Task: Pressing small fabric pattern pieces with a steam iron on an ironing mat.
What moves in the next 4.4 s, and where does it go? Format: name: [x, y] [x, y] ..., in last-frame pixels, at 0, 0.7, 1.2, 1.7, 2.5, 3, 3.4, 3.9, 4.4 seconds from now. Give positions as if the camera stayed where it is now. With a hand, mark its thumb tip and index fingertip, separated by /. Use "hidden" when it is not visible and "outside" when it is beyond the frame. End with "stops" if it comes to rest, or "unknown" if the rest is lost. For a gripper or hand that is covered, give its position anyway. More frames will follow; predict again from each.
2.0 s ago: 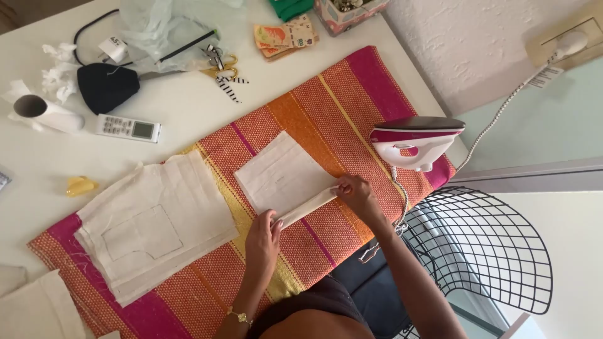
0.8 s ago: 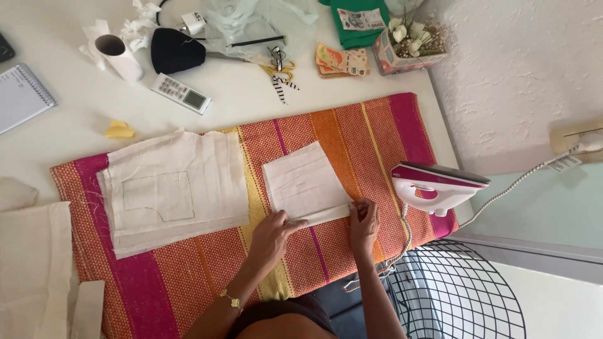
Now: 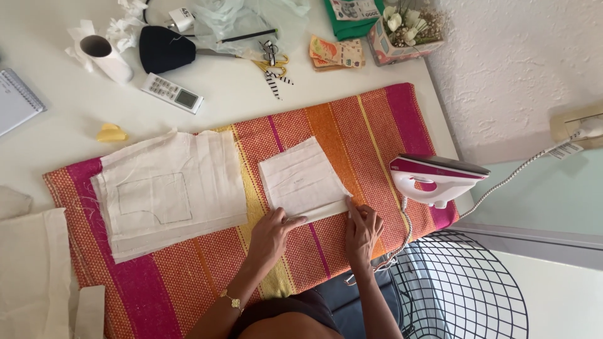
pleated white fabric piece: [303, 182] [304, 190] [308, 193] [308, 201] [309, 200] [309, 200] [308, 201] [309, 202] [326, 214]
left hand: [286, 230]/[303, 223] [279, 236]/[280, 226] [285, 202]/[306, 187] [293, 203]/[308, 186] [280, 246]/[274, 229] [287, 251]/[273, 234] [285, 257]/[275, 240] [288, 254]/[281, 240] [215, 226]/[228, 203]
right hand: [350, 214]/[347, 200] [337, 218]/[355, 201] [320, 216]/[327, 199] [338, 247]/[337, 242] [358, 227]/[355, 231] [364, 221]/[355, 208] [379, 256]/[368, 245] [344, 232]/[358, 222] [370, 240]/[366, 228]

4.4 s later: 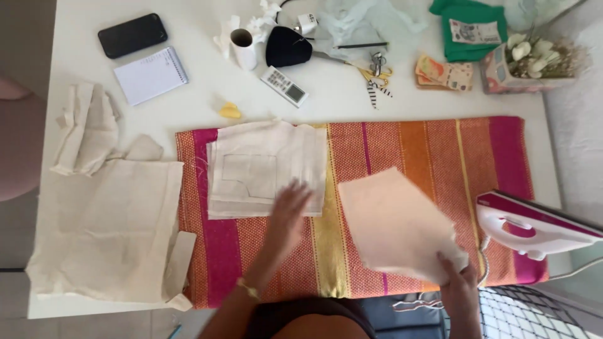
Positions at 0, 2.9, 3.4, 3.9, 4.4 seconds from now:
cream fabric panel with drawn outline: [264, 169] [256, 179] [266, 187] [216, 199] [150, 213]
plain cream fabric panel: hidden [322, 197] [333, 218] [298, 181] [304, 168]
left hand: [295, 208]/[313, 189] [245, 193]/[249, 174] [248, 193]/[255, 175] unknown
right hand: [437, 266]/[437, 252] [366, 218]/[373, 219] [359, 264]/[375, 272] [309, 156]/[287, 173] [301, 209]/[282, 209]

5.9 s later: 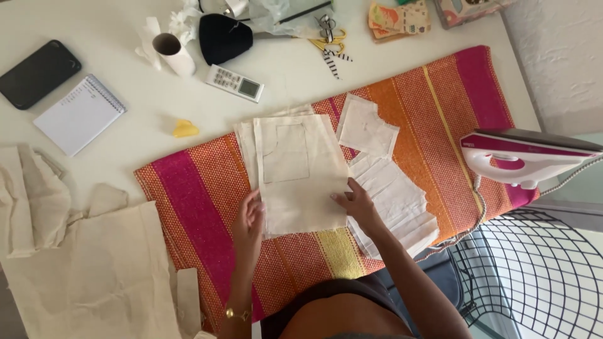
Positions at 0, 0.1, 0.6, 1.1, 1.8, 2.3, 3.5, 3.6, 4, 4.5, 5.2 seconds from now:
pleated white fabric piece: [396, 207] [396, 207] [396, 207] [378, 207] [384, 234] [260, 190] [257, 196] [260, 194] [224, 201] stops
cream fabric panel with drawn outline: [300, 174] [299, 174] [293, 174] [289, 177] [255, 193] hidden hidden hidden hidden hidden hidden
small white bodice fabric piece: [366, 127] [366, 127] [366, 127] [366, 127] [366, 127] [366, 127] [361, 129] [365, 128] [332, 125] [212, 159] [210, 160]
cream sleeve fabric piece: [45, 198] [45, 198] [45, 198] [45, 198] [45, 198] [45, 198] [45, 198] [45, 198] [45, 198] [45, 198] [58, 184]
cream sleeve fabric piece: [14, 202] [14, 202] [14, 202] [14, 202] [14, 202] [14, 202] [14, 202] [14, 202] [14, 202] [14, 202] [62, 212]
left hand: [260, 210]/[258, 192] [272, 194]/[269, 178] [257, 189]/[243, 172] [268, 185]/[253, 174] [325, 235]/[328, 240] [239, 194]/[235, 193] [232, 189]/[209, 181] [233, 183]/[216, 174] [175, 177]/[145, 164] [183, 254]/[173, 242] [36, 221]/[28, 212]
right hand: [328, 194]/[333, 181] [323, 188]/[337, 186] [326, 190]/[342, 163] [389, 193]/[413, 172] [408, 227]/[406, 215] [311, 190]/[322, 152] [385, 146]/[403, 143] [380, 141]/[402, 132] [330, 129]/[353, 115] [236, 145]/[243, 128] [241, 230]/[232, 209]

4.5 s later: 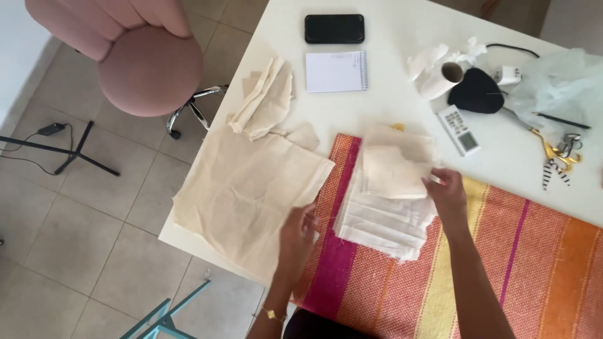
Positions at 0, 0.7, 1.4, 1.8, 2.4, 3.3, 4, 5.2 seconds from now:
white and magenta steam iron: outside outside outside outside outside outside [593, 322] [507, 314]
cream sleeve fabric piece: [271, 102] [332, 116] [440, 278] [467, 305] [579, 315] [546, 301] [558, 321] outside
cream sleeve fabric piece: [254, 96] [313, 134] [418, 288] [429, 295] [443, 273] [443, 273] [443, 273] [427, 269]
left hand: [318, 220]/[316, 205] [305, 129]/[304, 119] [426, 259]/[441, 251] [448, 283]/[447, 282] [508, 312]/[517, 318] outside outside [453, 281]/[435, 276]
right hand: [423, 178]/[438, 170] [419, 251]/[432, 231] [438, 294]/[450, 291] [440, 312]/[458, 296] outside outside [568, 306]/[573, 301] [487, 301]/[495, 306]

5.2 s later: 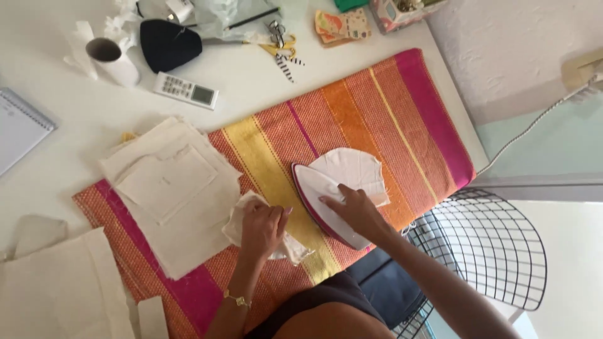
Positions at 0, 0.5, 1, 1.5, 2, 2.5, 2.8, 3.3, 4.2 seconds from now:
white and magenta steam iron: [328, 204] [361, 172] [391, 182] [376, 200] [337, 207] [337, 202] [380, 192] [348, 206] [385, 197]
cream sleeve fabric piece: [259, 229] [261, 220] [258, 219] [256, 223] [253, 222] [252, 222] [254, 221] [251, 221] [247, 222]
left hand: [291, 210]/[280, 218] [314, 200]/[315, 183] [312, 203]/[314, 187] [311, 228]/[314, 227] [290, 232]/[293, 241] [283, 232]/[292, 238] [291, 228]/[296, 236] [310, 227]/[305, 223] [305, 224]/[304, 222]
right hand: [317, 204]/[332, 194] [348, 158]/[361, 160] [389, 167]/[395, 180] [373, 193]/[378, 199] [324, 210]/[335, 210] [315, 206]/[331, 210] [376, 184]/[382, 189] [328, 210]/[344, 214] [377, 191]/[379, 199]

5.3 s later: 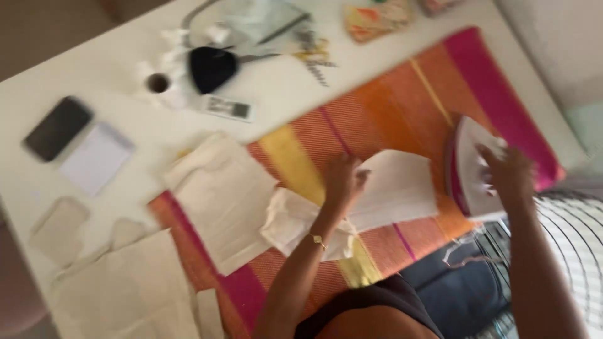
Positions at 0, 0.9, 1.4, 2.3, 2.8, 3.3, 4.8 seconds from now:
white and magenta steam iron: [476, 169] [482, 165] [479, 160] [409, 201] [406, 172] [387, 164] [347, 156]
cream sleeve fabric piece: [391, 188] [208, 164] stops
cream sleeve fabric piece: [303, 224] [322, 208] [367, 156] [350, 172] [352, 177] [352, 183] [348, 186]
left hand: [370, 173]/[360, 167] [308, 185]/[304, 161] [353, 194]/[354, 179] [354, 209]/[361, 208] [356, 213]/[362, 205] [356, 215]/[362, 207] [326, 203]/[326, 197]
right hand: [476, 147]/[500, 152] [334, 189]/[336, 183] [475, 165]/[486, 146] [400, 206]/[412, 195] [409, 175]/[415, 167] [390, 174]/[399, 160] [338, 156]/[352, 145]

